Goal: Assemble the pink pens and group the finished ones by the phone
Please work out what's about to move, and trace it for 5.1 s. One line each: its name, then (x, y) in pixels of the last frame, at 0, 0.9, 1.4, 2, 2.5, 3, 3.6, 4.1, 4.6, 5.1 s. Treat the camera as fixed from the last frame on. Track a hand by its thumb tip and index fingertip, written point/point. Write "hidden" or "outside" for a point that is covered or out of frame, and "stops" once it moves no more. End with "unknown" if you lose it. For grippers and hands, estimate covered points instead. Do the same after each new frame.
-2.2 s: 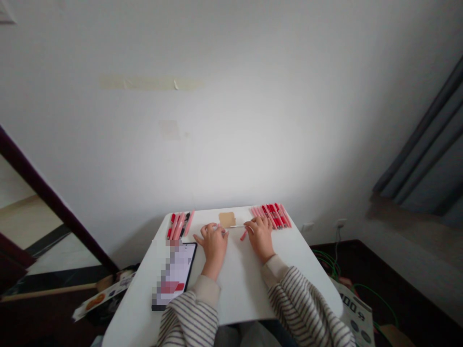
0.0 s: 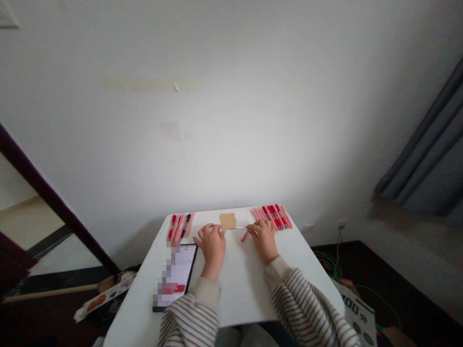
pink pen: (220, 229) (225, 228) (227, 228) (234, 232) (228, 229) (228, 229) (230, 229) (236, 230) stops
pink pen barrel: (245, 236) (245, 236) (245, 236) (245, 236) (244, 236) (245, 231) (249, 226) hidden hidden hidden
left hand: (221, 231)/(221, 228) (220, 232)/(221, 228) (223, 232)/(225, 228) (233, 233)/(234, 231) (223, 232)/(225, 229) (222, 232)/(224, 229) (224, 232)/(226, 230) (227, 232)/(230, 230) stops

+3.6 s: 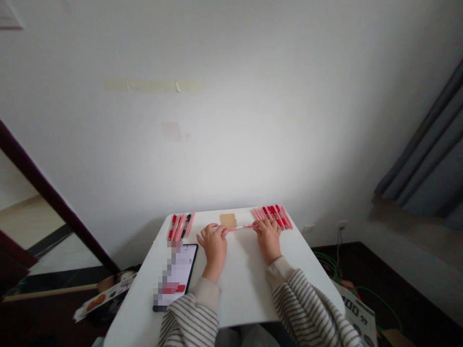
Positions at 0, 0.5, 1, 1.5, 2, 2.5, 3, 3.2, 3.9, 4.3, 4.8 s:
pink pen: (231, 229) (237, 230) stops

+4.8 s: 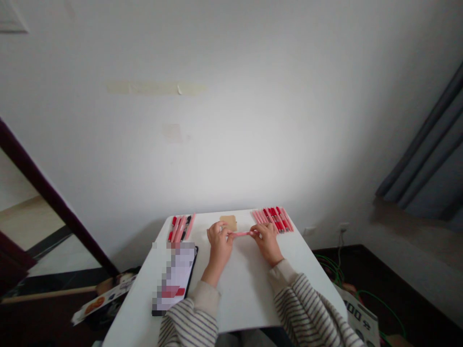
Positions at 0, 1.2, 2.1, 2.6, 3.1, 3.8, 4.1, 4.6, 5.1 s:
pink pen: (241, 233) (264, 232) (261, 229) (257, 228) (256, 231) (254, 232) (254, 232) (259, 227) (266, 225)
tan note pad: (229, 223) (229, 223) (229, 232) (233, 235) (234, 236) (234, 236) (234, 236) (235, 235) (226, 226)
left hand: (233, 233)/(233, 236) (235, 244)/(233, 231) (233, 244)/(235, 237) (234, 244)/(237, 241) (236, 244)/(237, 239) (236, 244)/(237, 240) (237, 244)/(237, 240) (236, 244)/(236, 239) (226, 236)/(229, 230)
right hand: (250, 231)/(250, 232) (279, 218)/(272, 228) (268, 220)/(264, 220) (254, 226)/(251, 229) (248, 235)/(247, 237) (246, 235)/(247, 238) (248, 234)/(248, 237) (250, 229)/(248, 230) (261, 225)/(261, 223)

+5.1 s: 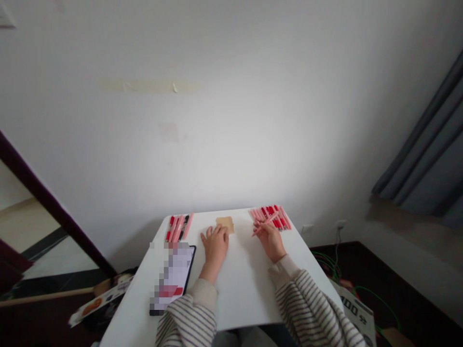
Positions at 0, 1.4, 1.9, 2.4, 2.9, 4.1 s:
pink pen: (265, 223) (242, 229) (243, 230) (256, 217) (259, 217) (252, 222)
left hand: (225, 234)/(228, 229) (232, 231)/(231, 219) (231, 229)/(232, 225) (244, 217)/(242, 210) (262, 218)/(263, 212) (231, 228)/(232, 224)
right hand: (260, 223)/(260, 221) (247, 231)/(243, 229) (252, 232)/(247, 228) (264, 226)/(260, 221) (272, 221)/(271, 220) (256, 226)/(252, 222)

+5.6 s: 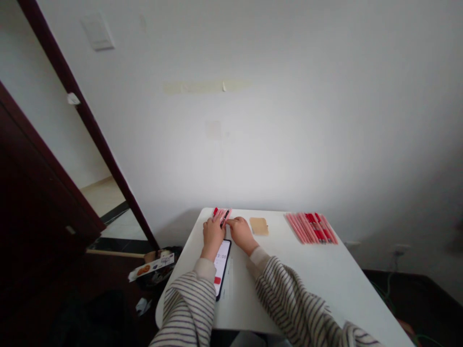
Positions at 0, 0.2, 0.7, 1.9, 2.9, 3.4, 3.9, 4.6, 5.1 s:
smartphone: (222, 265) (226, 261) (216, 254) (215, 265) stops
bunch of pink, red and black pens: (221, 216) (226, 216) (237, 214) (245, 218) stops
pink pen: hidden hidden hidden (250, 224) (282, 236) stops
left hand: (224, 223)/(221, 214) (228, 222)/(228, 212) (242, 223)/(242, 212) (245, 226)/(243, 224) (274, 236)/(274, 233) (269, 237)/(272, 239) (271, 237)/(273, 238) (269, 236)/(269, 238) (268, 235)/(269, 237)
right hand: (232, 226)/(225, 224) (236, 226)/(228, 222) (249, 225)/(240, 222) (262, 230)/(254, 228) (294, 237)/(291, 236) (294, 236)/(290, 235) (295, 235)/(291, 233) stops

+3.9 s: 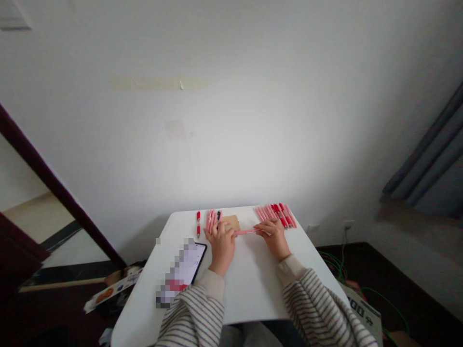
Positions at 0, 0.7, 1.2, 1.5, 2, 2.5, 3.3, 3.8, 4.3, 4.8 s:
pink pen: (246, 232) (247, 232) (246, 231) (246, 231) (247, 232) (247, 231) (243, 231) (235, 230) (237, 232) (238, 232)
right hand: (256, 228)/(254, 227) (257, 229)/(255, 224) (256, 230)/(256, 225) (256, 229)/(257, 228) (256, 231)/(256, 226) (255, 232)/(255, 225) (262, 228)/(261, 228) (267, 225)/(267, 225) stops

